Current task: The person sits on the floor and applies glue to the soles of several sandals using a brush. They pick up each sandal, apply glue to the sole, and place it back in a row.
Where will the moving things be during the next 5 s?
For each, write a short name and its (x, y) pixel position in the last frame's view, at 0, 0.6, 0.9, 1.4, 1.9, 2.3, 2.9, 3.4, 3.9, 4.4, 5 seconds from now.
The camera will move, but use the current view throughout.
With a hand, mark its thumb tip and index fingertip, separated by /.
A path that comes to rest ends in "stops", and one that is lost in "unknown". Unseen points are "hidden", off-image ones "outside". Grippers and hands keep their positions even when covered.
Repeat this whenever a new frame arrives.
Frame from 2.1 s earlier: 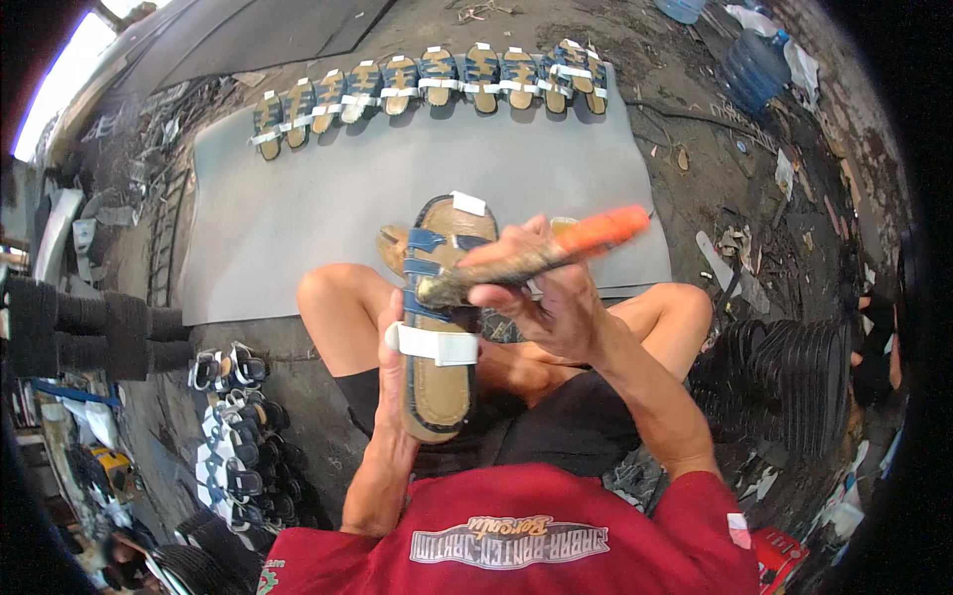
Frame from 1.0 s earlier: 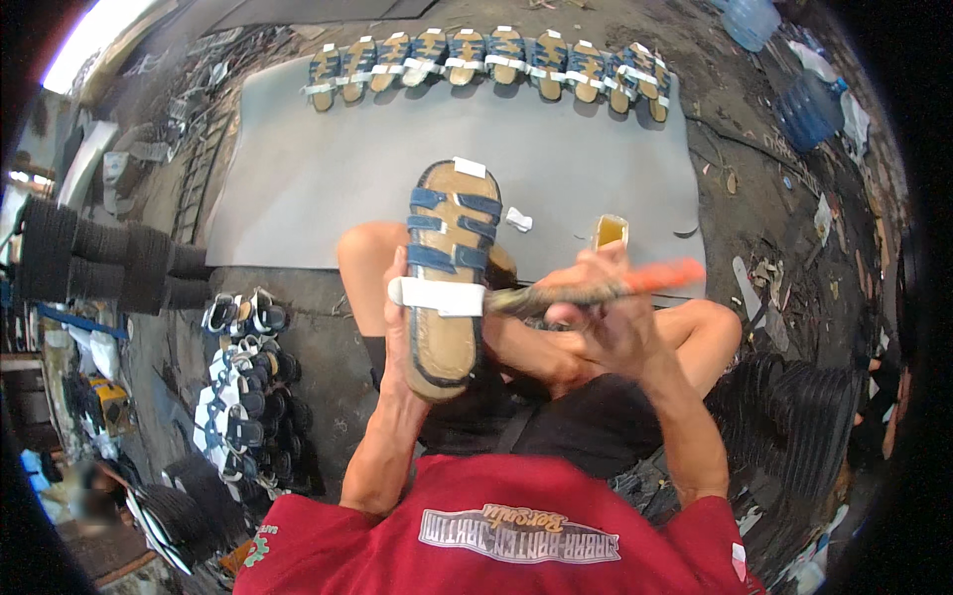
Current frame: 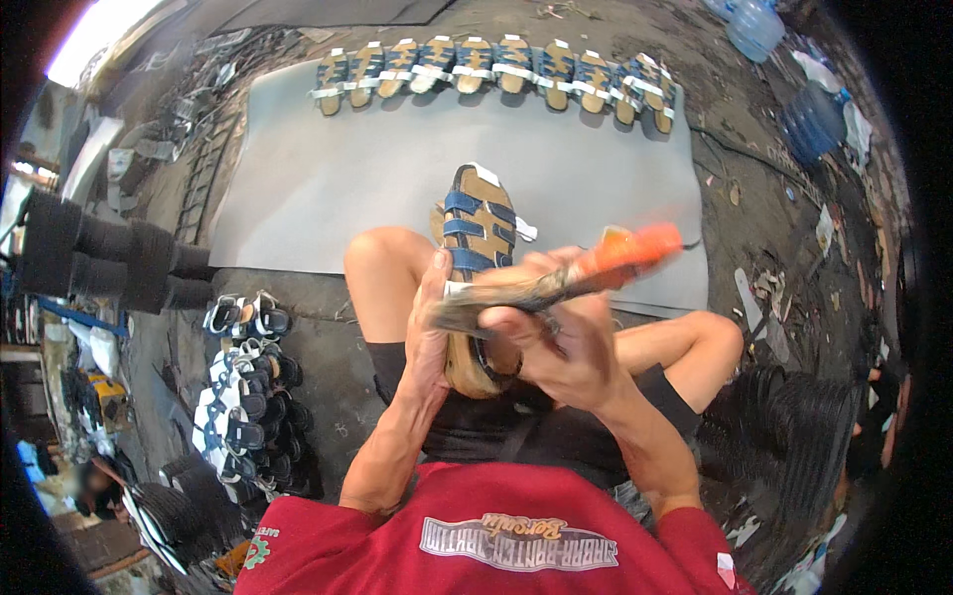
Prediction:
blue and white strapped sandal: (478, 260) (455, 263) (462, 272) (482, 289) (501, 298) (473, 294) (464, 285) (504, 290) (545, 304) (517, 302) (516, 312)
orange-handled glue brush: (554, 283) (532, 450) (580, 386) (620, 280) (608, 265) (659, 231) (644, 228) (681, 242) (637, 272) (613, 276) (621, 273)
wooden shoe last: (474, 384) (455, 363) (462, 381) (465, 404) (473, 395) (449, 395) (446, 375) (471, 385) (501, 392) (478, 392) (471, 413)
left hand: (431, 258)/(476, 253) (407, 251)/(459, 246) (408, 253)/(458, 247) (434, 270)/(490, 260) (462, 280)/(498, 269) (427, 272)/(475, 272) (420, 268)/(463, 267) (465, 267)/(512, 274) (515, 279)/(540, 263) (482, 281)/(512, 263) (467, 296)/(508, 269)
right hand: (484, 320)/(487, 296) (485, 440)/(472, 412) (516, 417)/(514, 374) (566, 301)/(569, 286) (549, 285)/(545, 266) (629, 227)/(613, 235) (632, 224)/(639, 249) (704, 224)/(666, 236) (599, 276)/(604, 256) (577, 281)/(586, 261) (570, 275)/(581, 253)

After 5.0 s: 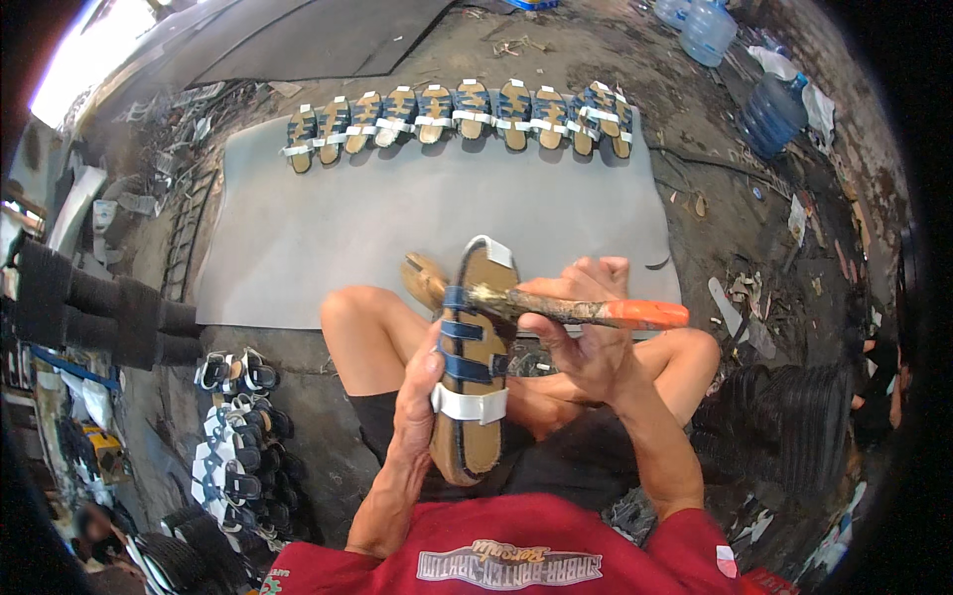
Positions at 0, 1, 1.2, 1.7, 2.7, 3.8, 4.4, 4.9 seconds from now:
blue and white strapped sandal: (476, 357) (454, 347) (465, 348) (474, 349) (434, 298) (493, 267) (589, 267) (561, 118)
orange-handled glue brush: (575, 308) (594, 312) (596, 290) (556, 283) (545, 403) (615, 293) stops
wooden shoe last: (444, 454) (437, 440) (440, 440) (447, 426) (446, 398) (513, 338) (606, 339) (630, 359)
left hand: (427, 347)/(467, 317) (428, 341)/(456, 314) (431, 336)/(463, 312) (439, 327)/(468, 309) (387, 288)/(434, 279) (442, 294)/(456, 277) (532, 272)/(543, 263) (515, 112)/(515, 114)
right hand: (518, 320)/(529, 297) (549, 321)/(542, 299) (536, 308)/(533, 284) (513, 306)/(506, 289) (487, 426)/(481, 391) (523, 363)/(530, 318) (621, 347)/(611, 324) (684, 387)/(658, 368)

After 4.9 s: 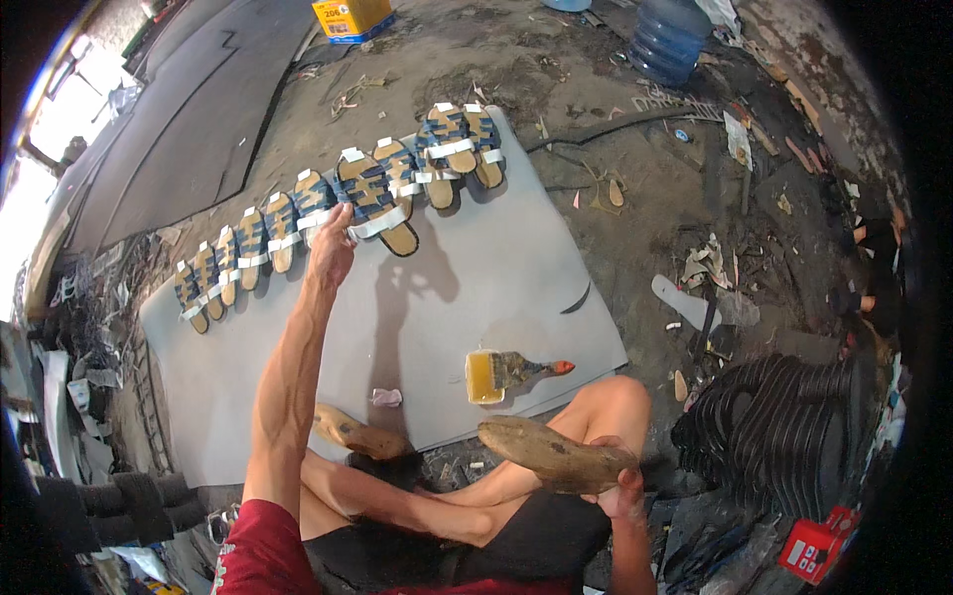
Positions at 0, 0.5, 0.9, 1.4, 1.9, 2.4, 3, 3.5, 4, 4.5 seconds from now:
blue and white strapped sandal: (375, 202) (379, 164) (394, 159) stops
wooden shoe last: (554, 454) (559, 432) (563, 429) (562, 419) (574, 393) (461, 519) (413, 528) (423, 519) (417, 527) (416, 517)
blue and white strapped sandal: hidden hidden hidden hidden hidden (206, 558) (230, 526) (232, 518) (275, 535) (295, 540)
small stack of blue and white sandals: (234, 531) (234, 531) (234, 531) (234, 531) (234, 531) (234, 531) (242, 525) (248, 520) (301, 563) (311, 567)
left hand: (339, 206)/(347, 201) (357, 166)/(362, 161) (374, 159)/(380, 156) (356, 159)/(363, 167) (328, 307)/(342, 294) (268, 529)/(268, 521) (227, 521)/(253, 534) (235, 517)/(251, 524) (294, 550)/(301, 543) (324, 551)/(323, 563)
right hand: (626, 471)/(597, 443) (625, 444)/(595, 423) (628, 435)/(597, 421) (626, 431)/(594, 414) (640, 426)/(584, 416) (509, 544)/(444, 496) (434, 563)/(419, 518) (445, 549)/(431, 515) (434, 554)/(418, 512) (435, 545)/(420, 506)

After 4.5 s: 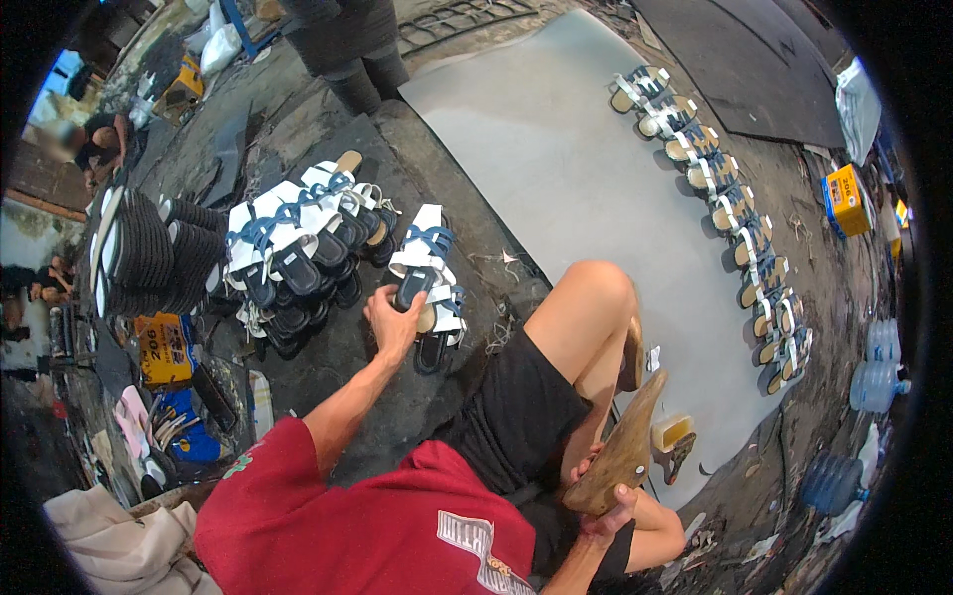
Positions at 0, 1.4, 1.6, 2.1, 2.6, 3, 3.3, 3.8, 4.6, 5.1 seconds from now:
wooden shoe last: (621, 451) (664, 495) (682, 506) (648, 503) (621, 485) (609, 471) (651, 473) (593, 505) (578, 456) (585, 460)
blue and white strapped sandal: (421, 256) (761, 424) (774, 462) (742, 442) (703, 431) (688, 416) (725, 418) (683, 439) (634, 401) (640, 408)
left hand: (424, 297)/(392, 291) (727, 469)/(748, 394) (724, 478)/(739, 416) (686, 488)/(702, 413) (666, 451)/(669, 432) (655, 443)/(658, 407) (689, 450)/(686, 359) (687, 401)/(702, 406) (633, 357)/(646, 376) (641, 369)/(648, 384)
right hand: (622, 486)/(613, 441) (656, 507)/(699, 481) (684, 516)/(735, 498) (685, 499)/(717, 474) (712, 481)/(725, 465) (743, 519)/(719, 521) (668, 498)/(684, 466) (650, 477)/(620, 454) (685, 455)/(676, 449) (687, 462)/(677, 443)

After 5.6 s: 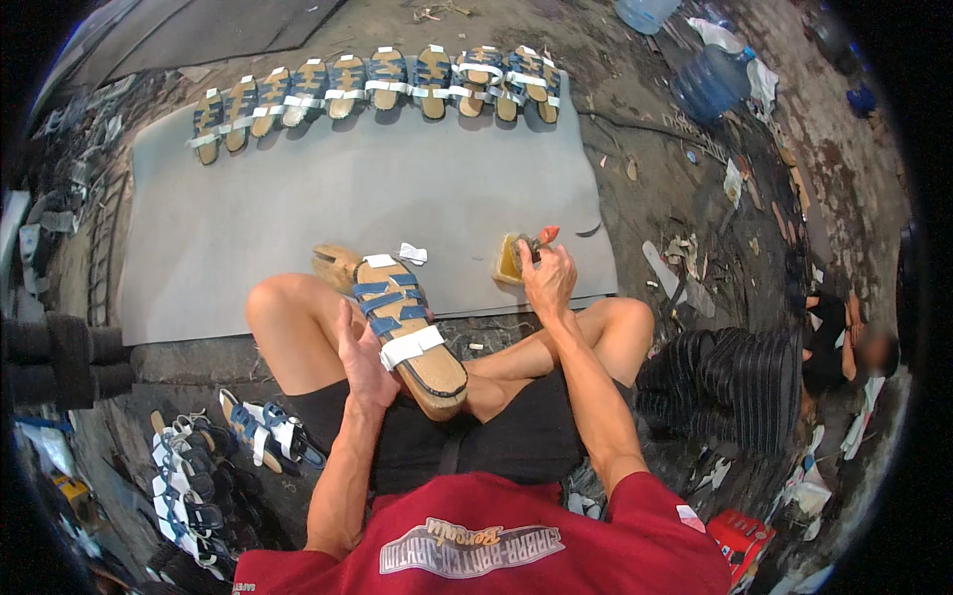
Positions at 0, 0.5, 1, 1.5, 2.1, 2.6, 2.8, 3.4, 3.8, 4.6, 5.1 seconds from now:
orange-handled glue brush: (538, 244) (566, 258) (643, 210) (612, 220) (630, 212) (670, 323) (662, 397) (649, 377) (626, 271) (634, 244) (547, 356)
wooden shoe last: (438, 409) (445, 412) hidden hidden hidden (456, 483) (464, 474) hidden hidden hidden hidden
blue and white strapped sandal: (405, 327) (407, 327) (452, 345) (413, 354) (421, 344) (460, 371) (452, 364) (448, 369) (425, 363) (406, 386) (435, 397)
left hand: (340, 304)/(406, 292) (345, 303)/(401, 288) (385, 287)/(458, 291) (357, 303)/(416, 300) (363, 296)/(430, 295) (393, 326)/(454, 308) (389, 346)/(435, 294) (391, 366)/(416, 285) (342, 384)/(405, 309) (328, 346)/(397, 314) (388, 324)/(445, 317)
right hand: (526, 242)/(539, 253) (548, 254)/(554, 272) (655, 194)/(634, 195) (613, 205)/(600, 206) (634, 191)/(620, 191) (511, 306)/(519, 275) (509, 336)/(517, 314) (508, 318)/(519, 302) (520, 260)/(530, 249) (521, 251)/(527, 232) (448, 339)/(448, 293)

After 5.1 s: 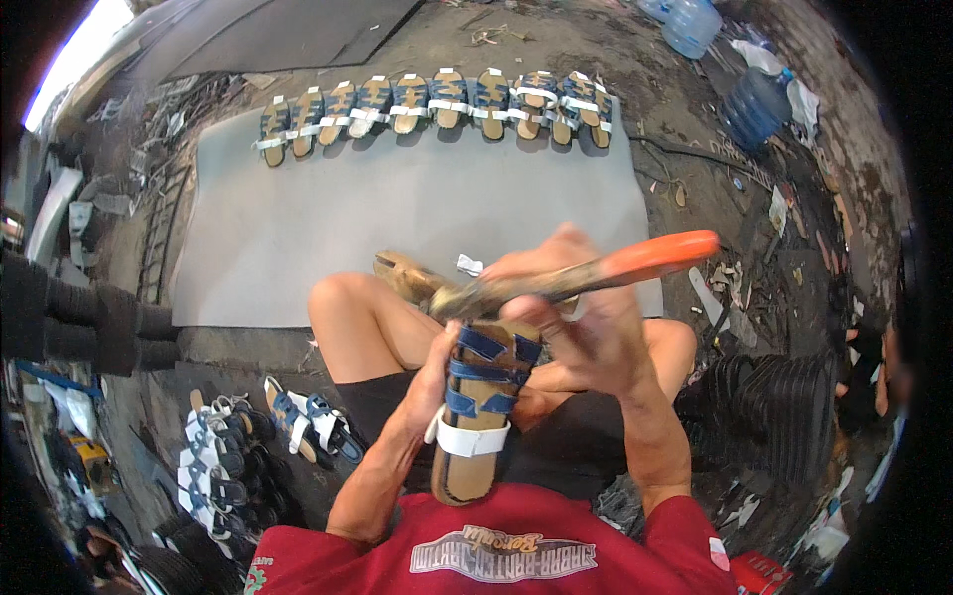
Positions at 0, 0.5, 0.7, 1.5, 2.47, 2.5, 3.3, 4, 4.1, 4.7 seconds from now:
orange-handled glue brush: (575, 278) (536, 298) (585, 282) (559, 297) (542, 301) (552, 295) (628, 241) (610, 278) (604, 292) (527, 270)
blue and white strapped sandal: (479, 394) (459, 377) (439, 373) (448, 371) (424, 378) (423, 382) (421, 365) (410, 330) (418, 326) (427, 342)
left hand: (443, 320)/(496, 321) (400, 306)/(462, 306) (394, 310)/(455, 306) (403, 310)/(460, 313) (368, 317)/(433, 311) (371, 318)/(436, 313) (362, 309)/(432, 309) (364, 322)/(421, 301) (370, 318)/(431, 301) (379, 312)/(450, 314)
right hand: (499, 324)/(502, 285) (505, 326)/(505, 294) (517, 328)/(519, 297) (490, 336)/(490, 304) (492, 342)/(487, 323) (500, 334)/(495, 317) (600, 243)/(599, 244) (602, 271)/(605, 289) (605, 275)/(599, 295) (499, 299)/(498, 275)

